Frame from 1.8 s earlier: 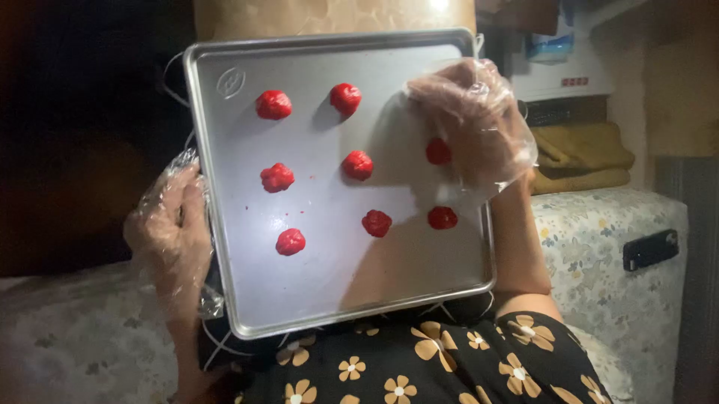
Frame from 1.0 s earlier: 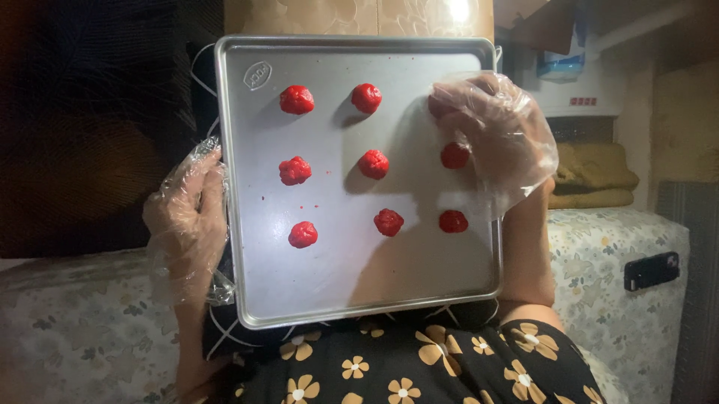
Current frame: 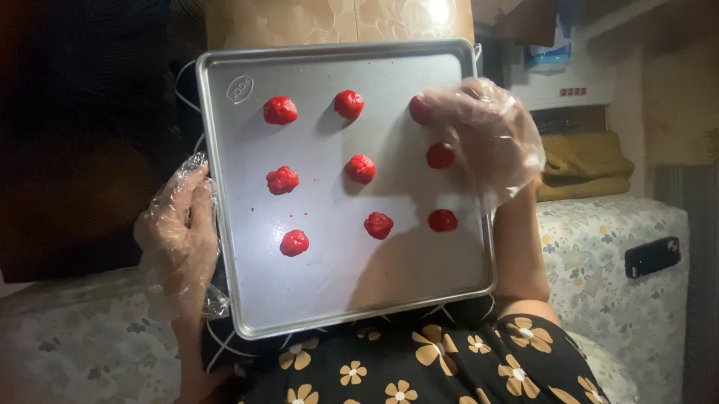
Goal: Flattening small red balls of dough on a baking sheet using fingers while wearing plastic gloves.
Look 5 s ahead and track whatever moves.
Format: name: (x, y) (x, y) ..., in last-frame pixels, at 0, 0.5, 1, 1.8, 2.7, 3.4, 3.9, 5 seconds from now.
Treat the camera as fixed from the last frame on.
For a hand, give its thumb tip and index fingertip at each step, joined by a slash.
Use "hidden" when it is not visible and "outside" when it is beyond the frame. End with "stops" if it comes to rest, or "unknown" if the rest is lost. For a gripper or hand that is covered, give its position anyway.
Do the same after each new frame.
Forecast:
right hand: (513, 155)/(434, 100) (458, 92)/(439, 76) (498, 140)/(438, 102) (466, 100)/(452, 88) (388, 95)/(354, 83) (368, 106)/(335, 92) (352, 117)/(339, 108) (354, 101)/(329, 94)

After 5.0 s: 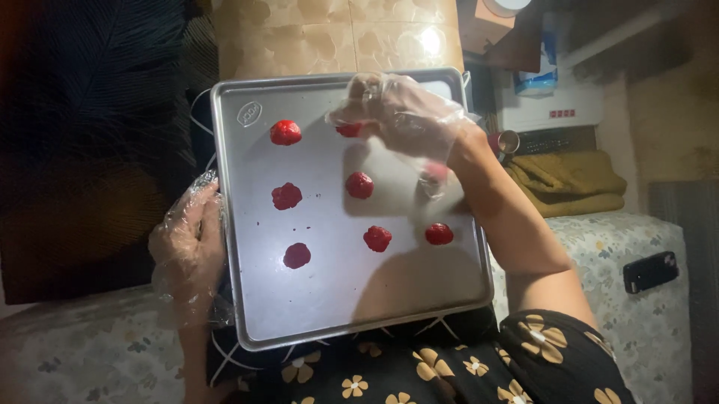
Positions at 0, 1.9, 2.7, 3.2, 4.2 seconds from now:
right hand: (354, 123)/(331, 117) (356, 205)/(348, 188) (356, 174)/(354, 176) (359, 183)/(351, 182) (379, 256)/(377, 239)

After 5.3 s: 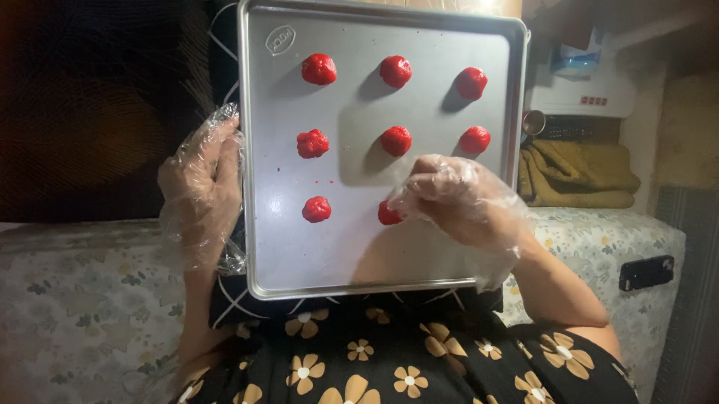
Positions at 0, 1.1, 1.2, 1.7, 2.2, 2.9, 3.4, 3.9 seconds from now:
right hand: (408, 202)/(410, 206) (337, 114)/(328, 114) (349, 129)/(324, 130) (345, 137)/(332, 134) (359, 143)/(352, 118) (344, 182)/(352, 189) (363, 191)/(322, 198) (314, 223)/(308, 212)

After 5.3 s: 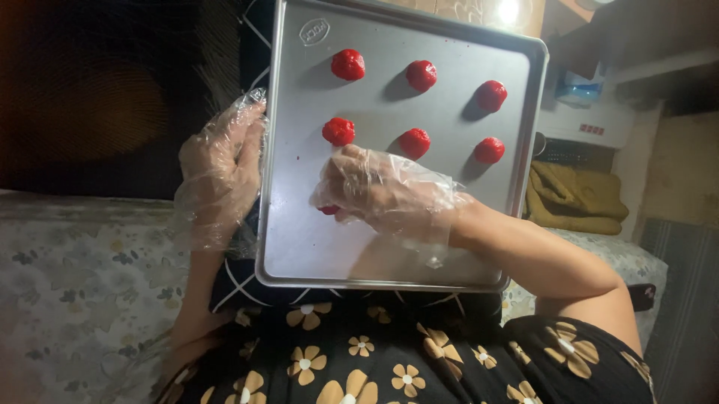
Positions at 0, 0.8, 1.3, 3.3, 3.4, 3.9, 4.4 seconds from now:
right hand: (332, 224)/(325, 199) (337, 224)/(328, 204) (336, 212)/(308, 185) (345, 184)/(326, 188) (348, 204)/(320, 197) (408, 182)/(348, 176) (378, 210)/(323, 197)

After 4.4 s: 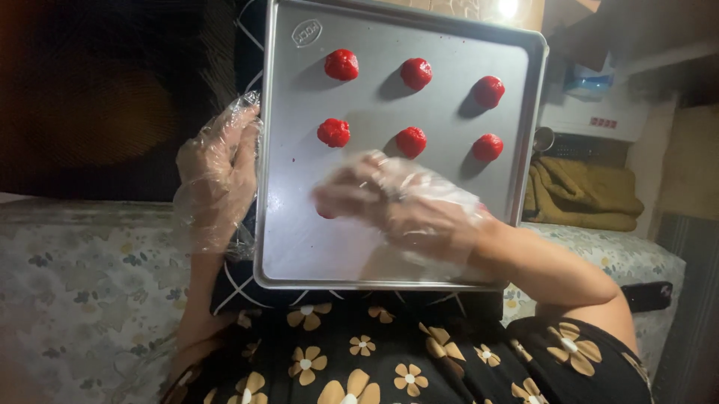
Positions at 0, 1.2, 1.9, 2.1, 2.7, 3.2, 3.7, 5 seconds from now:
left hand: (250, 128)/(257, 111) (252, 128)/(261, 102) (253, 124)/(260, 97) (253, 123)/(266, 99) (252, 124)/(260, 102) (259, 128)/(263, 108) stops
right hand: (374, 209)/(319, 197) (355, 77)/(337, 48) (363, 74)/(346, 63) (367, 74)/(353, 50) (387, 57)/(378, 31) (329, 216)/(342, 214) (314, 203)/(328, 201) (344, 209)/(329, 199)

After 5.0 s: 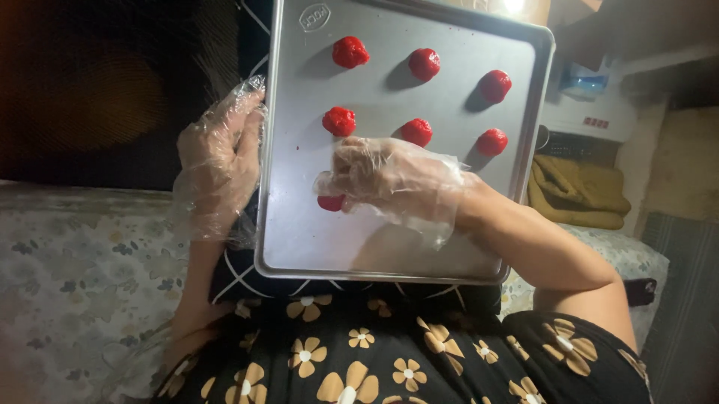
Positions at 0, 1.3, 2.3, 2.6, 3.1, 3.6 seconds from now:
right hand: (348, 201)/(332, 191) (371, 48)/(352, 28) (378, 62)/(348, 23) (374, 43)/(351, 26) (345, 68)/(340, 41) (361, 56)/(338, 26)

